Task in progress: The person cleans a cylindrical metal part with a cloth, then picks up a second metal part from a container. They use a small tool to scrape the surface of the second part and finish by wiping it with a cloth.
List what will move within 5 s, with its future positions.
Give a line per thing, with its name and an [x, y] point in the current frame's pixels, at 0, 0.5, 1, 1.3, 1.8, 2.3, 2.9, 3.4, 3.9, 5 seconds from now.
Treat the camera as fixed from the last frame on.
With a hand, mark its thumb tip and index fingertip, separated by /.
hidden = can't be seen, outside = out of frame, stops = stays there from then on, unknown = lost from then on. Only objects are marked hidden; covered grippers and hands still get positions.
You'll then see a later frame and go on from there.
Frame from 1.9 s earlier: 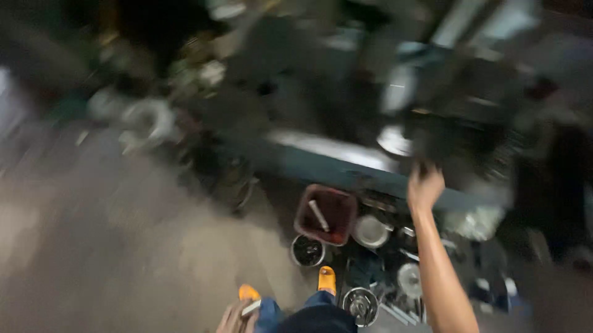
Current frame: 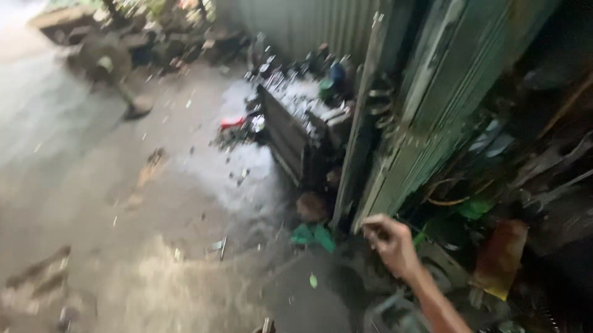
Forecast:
shiny metal cylinder: hidden hidden hidden [239, 254] [245, 231] [250, 233] [251, 235] [254, 236] [252, 234] [249, 235]
air blow gun with coiled hose: hidden [413, 14] [376, 146] [310, 260] [301, 263] [301, 262] [303, 264] [306, 264] [301, 266] [303, 262]
right hand: [369, 229]/[365, 224] [393, 33]/[408, 33] [344, 182]/[344, 180] [307, 272]/[302, 261] [297, 272]/[298, 266] [298, 270]/[299, 265] [300, 273]/[307, 271] [308, 275]/[308, 272] [304, 280]/[303, 276] [301, 272]/[307, 270]

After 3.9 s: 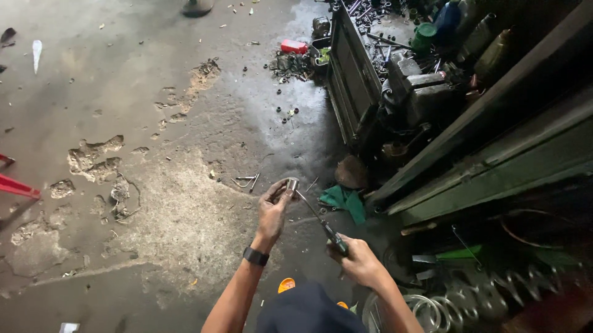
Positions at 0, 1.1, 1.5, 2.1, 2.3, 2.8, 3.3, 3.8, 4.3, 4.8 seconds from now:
right hand: [334, 254]/[334, 249] [335, 248]/[341, 247] [343, 249]/[343, 245] [340, 246]/[346, 245] [339, 246]/[345, 248] [345, 247]/[344, 244] [333, 248]/[336, 244] [335, 247]/[338, 245] [336, 248]/[342, 250] [339, 252]/[342, 252]

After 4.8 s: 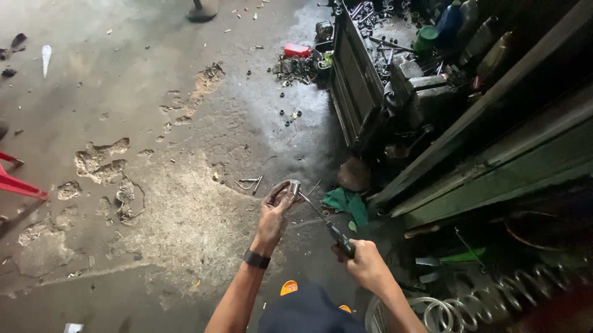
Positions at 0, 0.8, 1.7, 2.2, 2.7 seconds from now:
shiny metal cylinder: [294, 189] [422, 100] hidden hidden [297, 255]
air blow gun with coiled hose: [341, 240] [355, 231] [546, 56] outside hidden
left hand: [290, 194]/[292, 182] [397, 124]/[422, 71] unknown
right hand: [340, 254]/[343, 254] [346, 236]/[344, 222] [520, 78]/[537, 77] outside [330, 242]/[339, 224]

